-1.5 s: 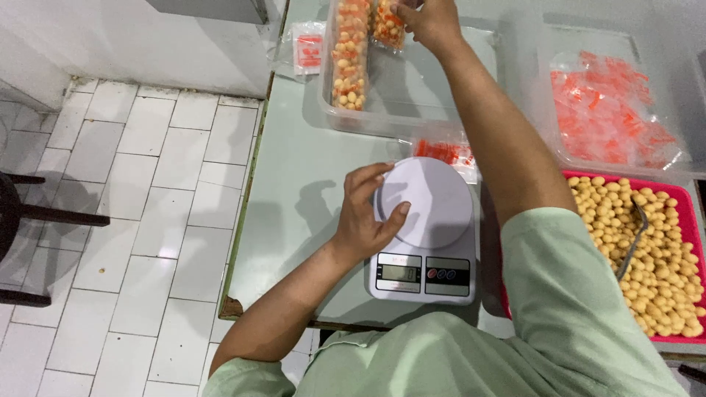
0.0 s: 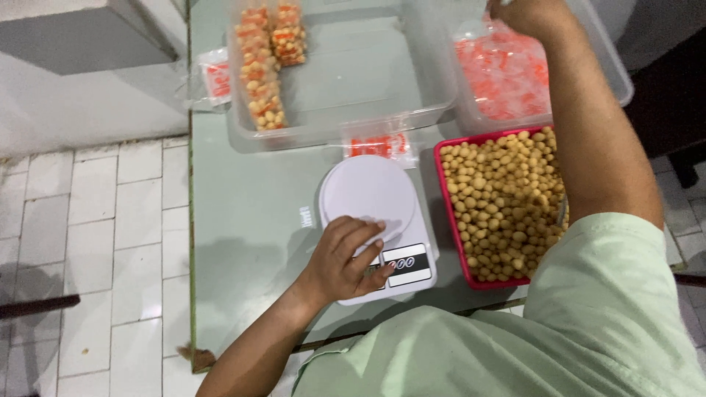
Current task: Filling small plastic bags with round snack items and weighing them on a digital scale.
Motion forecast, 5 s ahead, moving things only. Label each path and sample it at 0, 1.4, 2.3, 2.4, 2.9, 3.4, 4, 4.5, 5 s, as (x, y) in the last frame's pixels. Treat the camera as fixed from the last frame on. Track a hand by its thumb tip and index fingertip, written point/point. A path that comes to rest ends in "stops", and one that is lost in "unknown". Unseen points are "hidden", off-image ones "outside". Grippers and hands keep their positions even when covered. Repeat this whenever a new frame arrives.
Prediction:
small clear plastic bag with orange print: (493, 19) (448, 265) (458, 229) (461, 228) (486, 200) (485, 187) (469, 207) (442, 197) (446, 200)
metal spoon: (563, 207) (563, 207) (563, 207) (563, 207) (563, 207) (563, 207) (563, 207) (574, 186) (570, 176)
left hand: (390, 267)/(381, 245) (429, 259)/(428, 250) (439, 236)/(429, 224) (440, 236)/(432, 219) (465, 225)/(462, 184) (462, 185)/(453, 186) (446, 211)/(482, 170) (453, 211)/(455, 174) (461, 213)/(458, 180)
right hand: (488, 20)/(492, 11) (443, 244)/(440, 232) (495, 226)/(496, 225) (500, 227)/(491, 222) (526, 189)/(502, 192) (518, 201)/(501, 188) (499, 210)/(471, 210) (583, 204)/(563, 192) (581, 217)/(567, 212)

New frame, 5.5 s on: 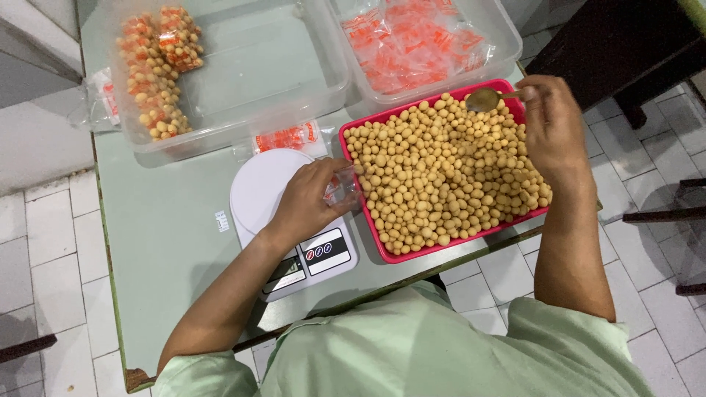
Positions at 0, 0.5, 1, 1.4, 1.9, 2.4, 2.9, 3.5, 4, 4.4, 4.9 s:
metal spoon: (502, 97) (497, 85) (478, 102) (468, 103) (474, 125) (475, 110) (465, 118) (520, 90) (530, 90) (541, 82) (517, 93)
left hand: (359, 199)/(352, 165) (360, 198)/(352, 167) (359, 199)/(352, 167) (359, 200)/(354, 168) (361, 203)/(355, 171) (362, 205)/(355, 171) (351, 209)/(344, 171) stops
right hand: (529, 90)/(521, 86) (539, 94)/(530, 91) (500, 123)/(492, 117) (498, 128)/(489, 118) (507, 144)/(494, 135) (498, 142)/(488, 126) (498, 153)/(483, 139) (554, 113)/(541, 101) (578, 109)/(562, 99) (577, 101)/(569, 94) (556, 103)/(544, 98)

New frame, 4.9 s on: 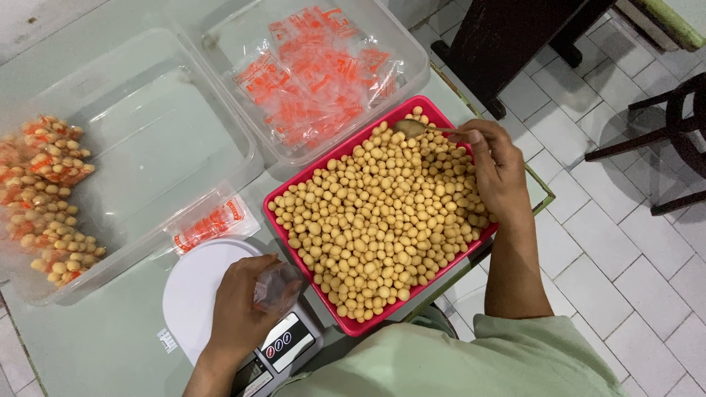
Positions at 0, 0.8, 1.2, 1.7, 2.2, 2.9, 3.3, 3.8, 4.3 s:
small clear plastic bag with orange print: (277, 288) (275, 286) (305, 241) (323, 190) (363, 168) (372, 152) (368, 151) (365, 154) (373, 154)
metal spoon: (432, 130) (443, 135) (439, 136) (447, 127) (420, 143) (469, 120) (447, 138) (461, 124) (462, 115)
left hand: (297, 295)/(274, 261) (298, 291)/(275, 259) (322, 253)/(309, 218) (337, 206)/(325, 169) (367, 189)/(357, 148) (389, 164)/(373, 137) (385, 163)/(370, 136) (379, 165)/(364, 139) (387, 169)/(376, 142)
right hand: (474, 135)/(462, 128) (477, 118)/(463, 125) (488, 115)/(473, 121) (516, 94)/(496, 101) (458, 121)/(441, 119) (511, 106)/(493, 108) (480, 115)/(468, 121) (518, 94)/(498, 104) (520, 76)/(504, 88)

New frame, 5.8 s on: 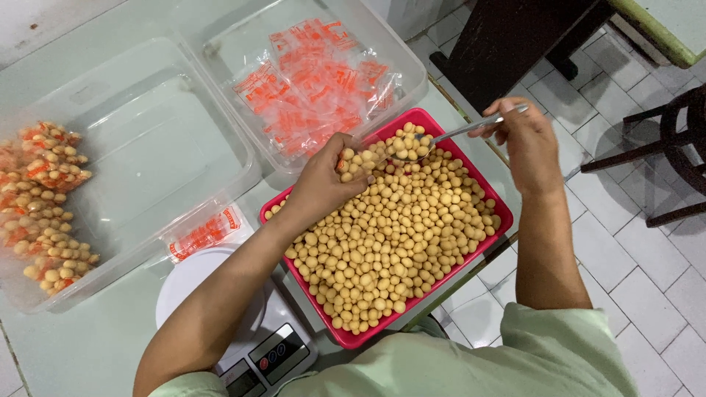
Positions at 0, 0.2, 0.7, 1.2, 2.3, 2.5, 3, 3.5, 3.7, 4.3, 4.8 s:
small clear plastic bag with orange print: (356, 164) (358, 164) (368, 166) (358, 174) (235, 297) (206, 353) (124, 391) (88, 390) (79, 394) (94, 389) outside
metal spoon: (452, 132) (461, 121) (414, 139) (399, 151) (392, 198) stops
left hand: (368, 186)/(362, 149) (373, 181)/(362, 154) (383, 188)/(373, 156) (375, 191)/(374, 152) (192, 280)/(272, 248) (151, 351)/(241, 302) (187, 375)/(150, 339) (166, 367)/(88, 342) (175, 372)/(58, 340) (158, 369)/(120, 323) outside/(111, 342)
right hand: (507, 102)/(490, 111) (530, 82)/(514, 93) (451, 113)/(435, 118) (485, 175)/(455, 168) (337, 278)/(314, 245) (239, 342)/(218, 326) outside outside outside outside outside

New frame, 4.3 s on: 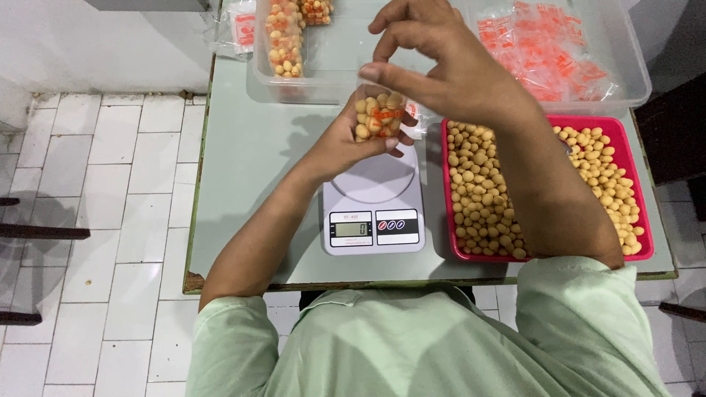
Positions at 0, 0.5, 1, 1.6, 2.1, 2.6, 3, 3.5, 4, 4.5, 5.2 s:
small clear plastic bag with orange print: (379, 114) (359, 113) (367, 161) (373, 171) (374, 172) (373, 172) (374, 172) (373, 172) (372, 174) stops
left hand: (396, 141)/(393, 94) (371, 139)/(378, 103) (298, 120)/(312, 116) (285, 121)/(302, 123) (283, 121)/(303, 124) stops
right hand: (369, 76)/(379, 71) (385, 101)/(381, 101) (379, 142)/(381, 138) (405, 140)/(401, 146) (407, 140)/(403, 146) (404, 140)/(401, 145) (404, 141)/(404, 147) (404, 143)/(403, 146) (401, 147)/(402, 148) (399, 147)/(399, 147) (394, 147)/(396, 146)

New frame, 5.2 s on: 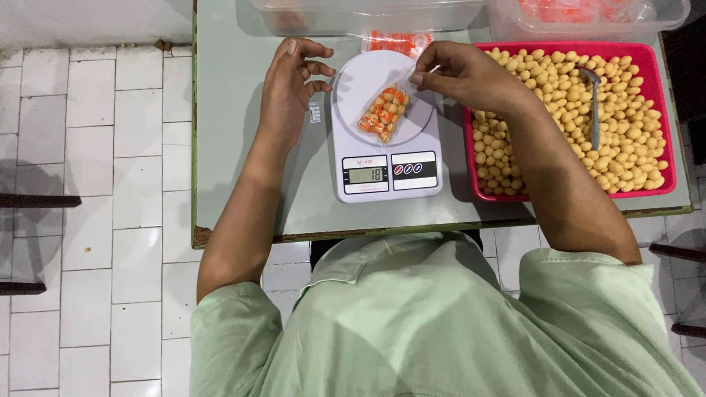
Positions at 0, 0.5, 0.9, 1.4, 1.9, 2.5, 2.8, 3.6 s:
small clear plastic bag with orange print: (385, 111) (384, 112) (386, 110) (393, 74) (367, 106) (365, 99) (365, 101) (366, 107)
left hand: (296, 46)/(319, 55) (298, 47)/(321, 54) (298, 46)/(321, 55) (364, 109)/(354, 63) (385, 130)/(386, 102) (383, 122)/(376, 100) (381, 125)/(379, 102) (370, 137)/(379, 104)
right hand: (416, 79)/(417, 78) (419, 81)/(418, 82) (420, 80)/(419, 82) (406, 63)/(395, 58) (435, 57)/(430, 37) (464, 65)/(449, 72) (433, 49)/(430, 40) (405, 91)/(398, 88)

